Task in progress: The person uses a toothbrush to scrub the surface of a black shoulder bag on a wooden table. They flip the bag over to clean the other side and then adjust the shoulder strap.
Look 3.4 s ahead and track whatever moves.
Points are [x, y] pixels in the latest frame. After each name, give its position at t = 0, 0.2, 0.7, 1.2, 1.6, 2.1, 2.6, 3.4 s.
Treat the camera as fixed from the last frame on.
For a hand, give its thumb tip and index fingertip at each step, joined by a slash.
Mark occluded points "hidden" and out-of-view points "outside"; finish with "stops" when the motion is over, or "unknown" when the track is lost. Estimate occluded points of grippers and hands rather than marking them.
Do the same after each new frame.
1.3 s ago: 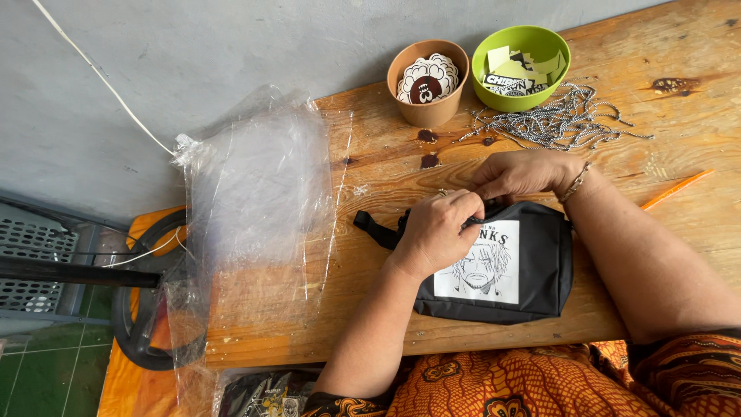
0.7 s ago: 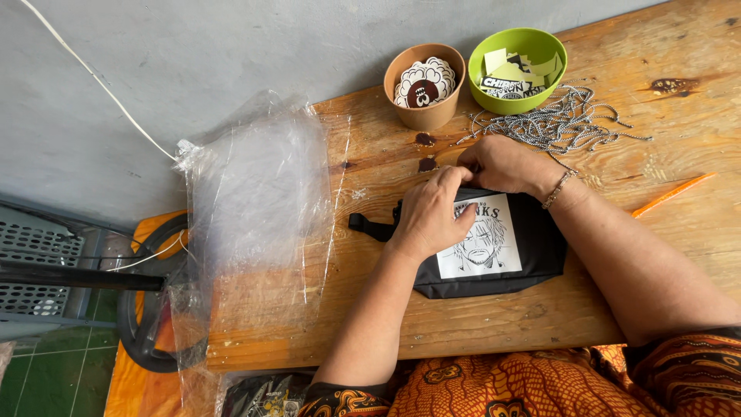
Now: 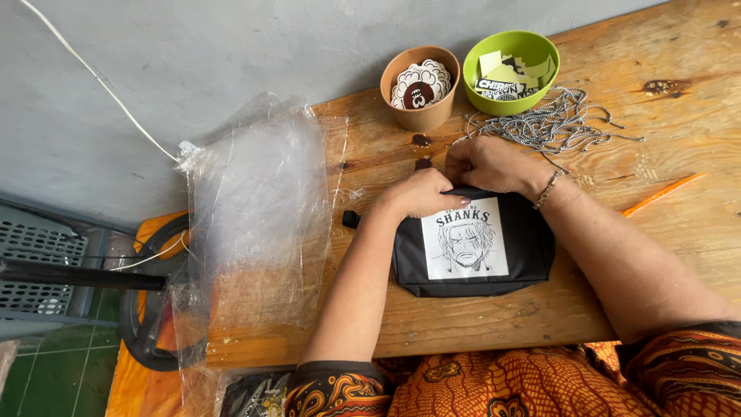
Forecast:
black shoulder bag with white Shanks print: [470, 241] [473, 237] [479, 232] [479, 232] [482, 235] [483, 238] [482, 230] [475, 233]
left hand: [461, 203]/[447, 210] [476, 198]/[452, 200] [474, 189]/[452, 180] [471, 188]/[449, 173] [449, 191]/[439, 181] [457, 196]/[442, 181] [458, 189]/[441, 169] [491, 224]/[442, 185]
right hand: [457, 179]/[447, 178] [459, 170]/[447, 170] [465, 168]/[460, 163] [464, 196]/[448, 177] [469, 204]/[464, 181] [461, 212]/[474, 191] [458, 207]/[458, 182] [441, 179]/[439, 187]

